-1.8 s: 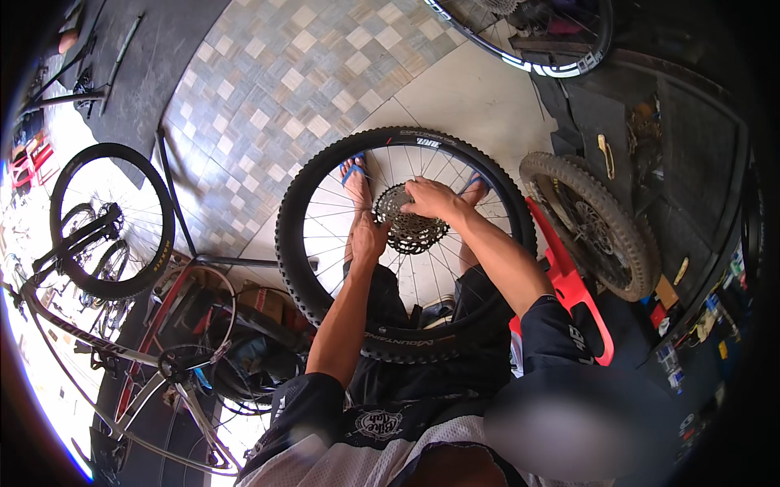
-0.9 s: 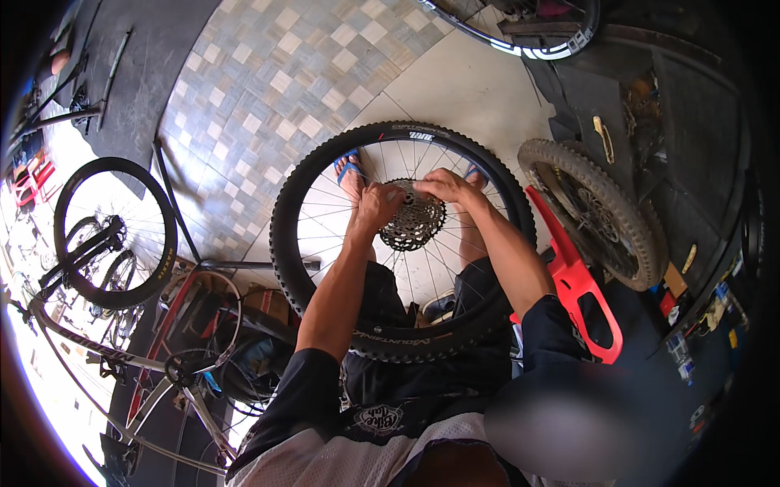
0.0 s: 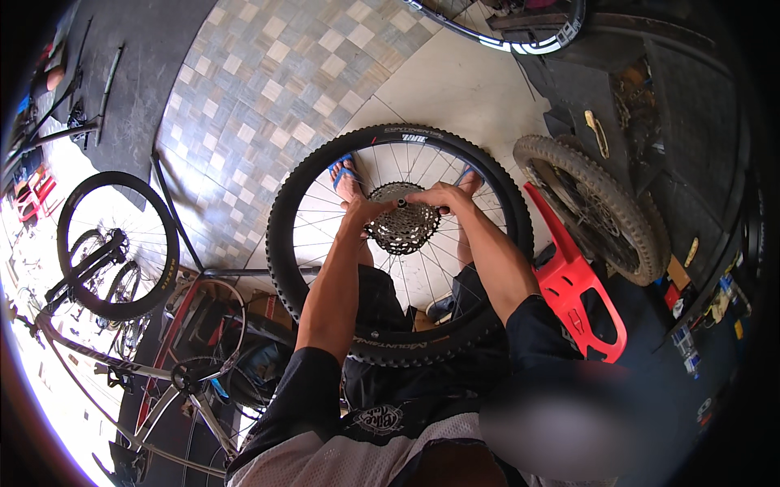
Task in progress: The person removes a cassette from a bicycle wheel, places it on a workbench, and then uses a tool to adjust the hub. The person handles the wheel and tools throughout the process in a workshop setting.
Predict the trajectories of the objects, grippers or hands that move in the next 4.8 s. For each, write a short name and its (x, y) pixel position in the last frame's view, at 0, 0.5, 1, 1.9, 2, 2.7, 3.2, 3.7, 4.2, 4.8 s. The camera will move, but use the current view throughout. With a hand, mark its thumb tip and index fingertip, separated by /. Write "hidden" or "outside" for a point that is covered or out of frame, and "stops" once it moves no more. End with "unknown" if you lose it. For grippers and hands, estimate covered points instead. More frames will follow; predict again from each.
mountain bike wheel with black knobby tire: (400, 245) (400, 245) (400, 245) (452, 244) (443, 230) (406, 191) (399, 189) (388, 186) (384, 193) (391, 187)
metal bicycle cassette: (401, 218) (400, 213) (433, 140) hidden hidden hidden hidden hidden hidden hidden
small dark sprocket rings: hidden hidden hidden hidden hidden hidden (741, 177) (738, 200) (736, 193) (736, 201)
left hand: (392, 208)/(346, 178) (394, 201)/(354, 184) (445, 145)/(389, 89) (521, 331)/(498, 292) (488, 328)/(443, 295) (408, 275)/(371, 267) (395, 273)/(369, 264) (352, 250)/(296, 251) (352, 256)/(289, 266) (369, 237)/(279, 244)
right hand: (403, 199)/(434, 210) (406, 195)/(439, 191) (444, 143)/(472, 132) (740, 265)/(744, 230) (746, 256)/(748, 223) unknown

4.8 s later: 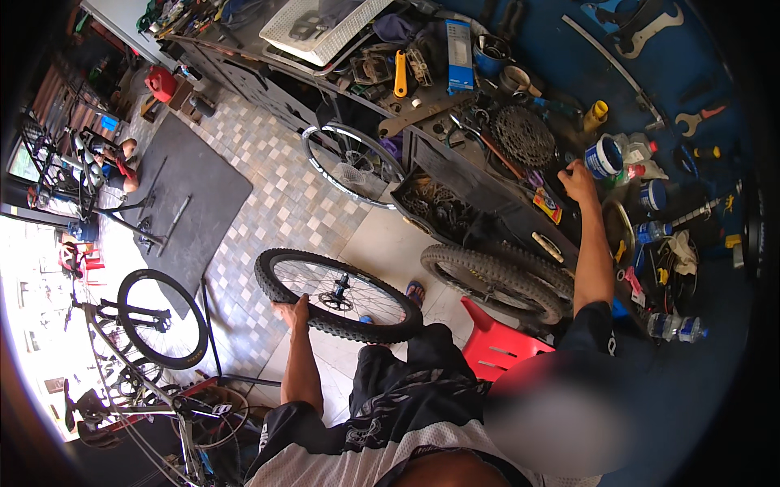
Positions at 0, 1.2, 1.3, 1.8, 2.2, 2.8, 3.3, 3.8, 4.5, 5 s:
mountain bike wheel with black knobby tire: (339, 296) (339, 310) (342, 308) (339, 304) (319, 287) (328, 273) (327, 272) (325, 276) stops
long flat metal wrench: (423, 112) (423, 112) (423, 112) (423, 112) (423, 112) (416, 124) (436, 134) stops
left hand: (308, 294)/(271, 299) (302, 323)/(277, 333) (304, 322)/(278, 329) (311, 314)/(290, 324) (297, 287)/(267, 286) (328, 280)/(295, 270) (327, 282)/(295, 271) (327, 290)/(294, 280) (328, 298)/(297, 288) (329, 300)/(297, 290)
right hand: (563, 173)/(572, 168) (568, 181)/(576, 177) (568, 177)/(577, 176) (575, 187)/(581, 172) (565, 199)/(572, 182) (417, 147)/(421, 110) (431, 150)/(434, 126) (434, 153)/(434, 127) (407, 120)/(417, 108) (457, 108)/(463, 103)

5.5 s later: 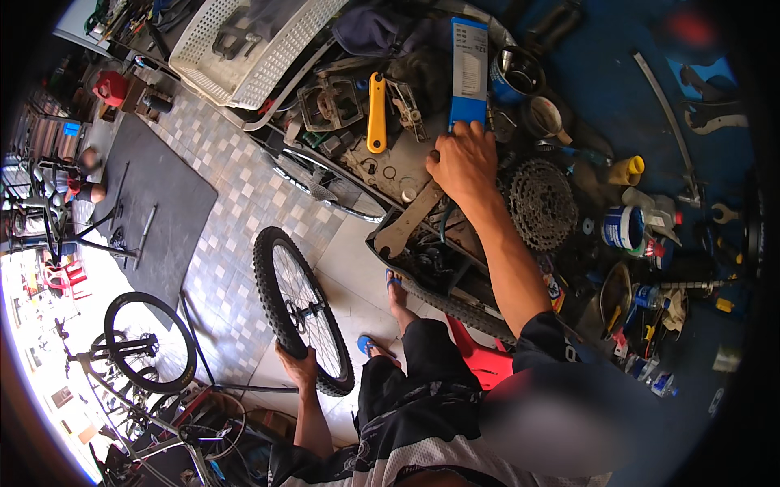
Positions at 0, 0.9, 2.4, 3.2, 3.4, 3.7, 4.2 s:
mountain bike wheel with black knobby tire: (305, 310) (302, 312) (214, 486) (230, 448) (231, 463) (226, 468) (229, 469)
right hand: (431, 158)/(445, 147) (395, 172)/(400, 162) (431, 352)/(394, 338) (460, 402)/(475, 376) (465, 467)/(488, 459) (459, 471)/(477, 476) (462, 469)/(476, 479)

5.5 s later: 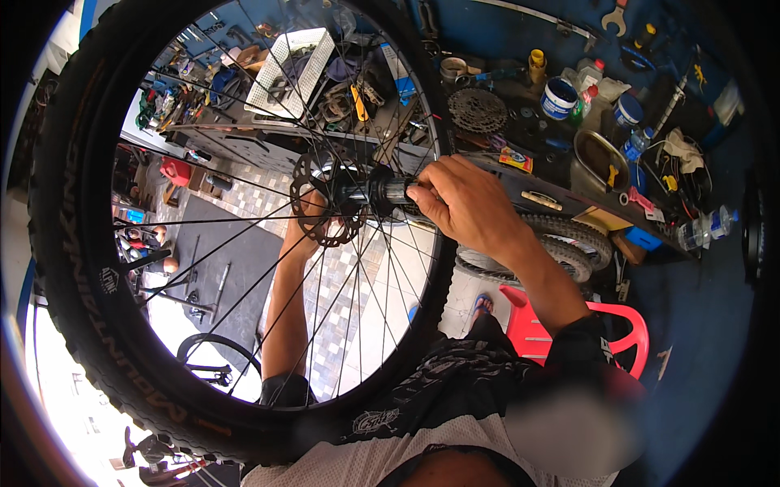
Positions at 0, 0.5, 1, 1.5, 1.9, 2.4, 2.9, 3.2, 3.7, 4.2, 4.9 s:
left hand: (327, 193)/(335, 195) (320, 206)/(320, 202) (328, 201)/(332, 201) (329, 197)/(336, 196) (321, 198)/(329, 193) (328, 194)/(344, 192) stops
right hand: (413, 195)/(433, 188) (420, 201)/(417, 189) (414, 201)/(419, 185) (418, 201)/(422, 186) (423, 200)/(419, 186) (422, 200)/(433, 189) stops

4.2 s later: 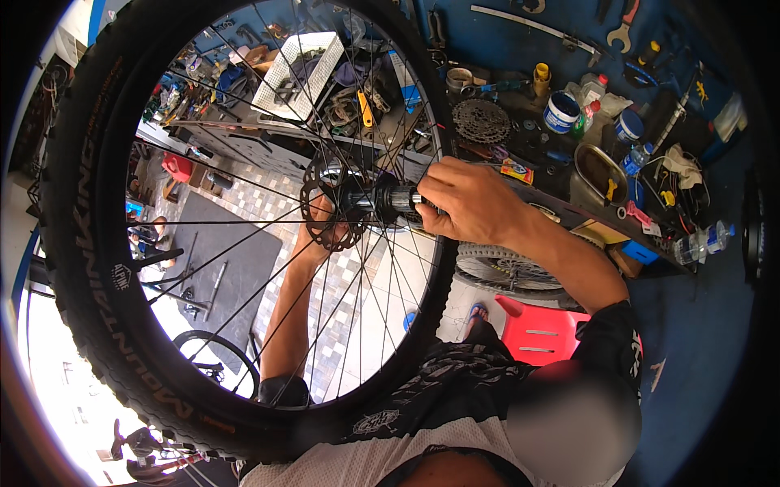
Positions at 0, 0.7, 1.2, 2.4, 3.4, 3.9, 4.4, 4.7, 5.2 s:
left hand: (327, 196)/(348, 199) (327, 194)/(347, 196) (327, 196)/(344, 195) (325, 203)/(338, 199) (323, 207)/(334, 201) (324, 202)/(333, 196) (321, 206)/(325, 198) (326, 205)/(328, 197) (328, 207)/(330, 205)
right hand: (426, 207)/(440, 201) (425, 210)/(438, 201) (401, 223)/(402, 178) (397, 228)/(395, 189) (387, 218)/(386, 191) (408, 230)/(401, 178) (413, 252)/(404, 215) (412, 255)/(402, 215) (407, 264)/(395, 217)

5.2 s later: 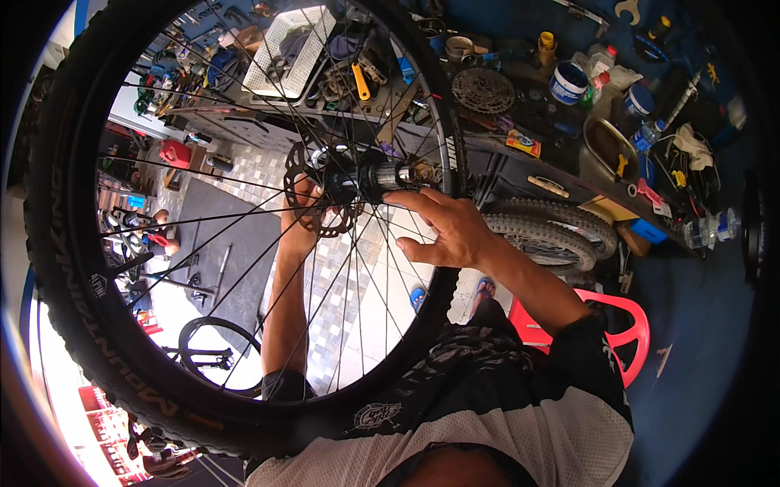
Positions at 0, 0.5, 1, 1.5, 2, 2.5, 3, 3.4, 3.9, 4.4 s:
left hand: (321, 187)/(323, 185) (313, 187)/(318, 179) (315, 189)/(319, 182) (322, 190)/(319, 168) (330, 187)/(328, 176) (329, 186)/(328, 177) (332, 188)/(330, 177) (334, 187)/(330, 180) stops
right hand: (405, 246)/(390, 196) (509, 189)/(517, 157) (545, 199)/(551, 169) (405, 182)/(412, 163) (391, 172)/(413, 186) (402, 194)/(412, 152) (402, 178)/(431, 180) (398, 197)/(417, 152) (398, 182)/(434, 176) (410, 196)/(419, 164)

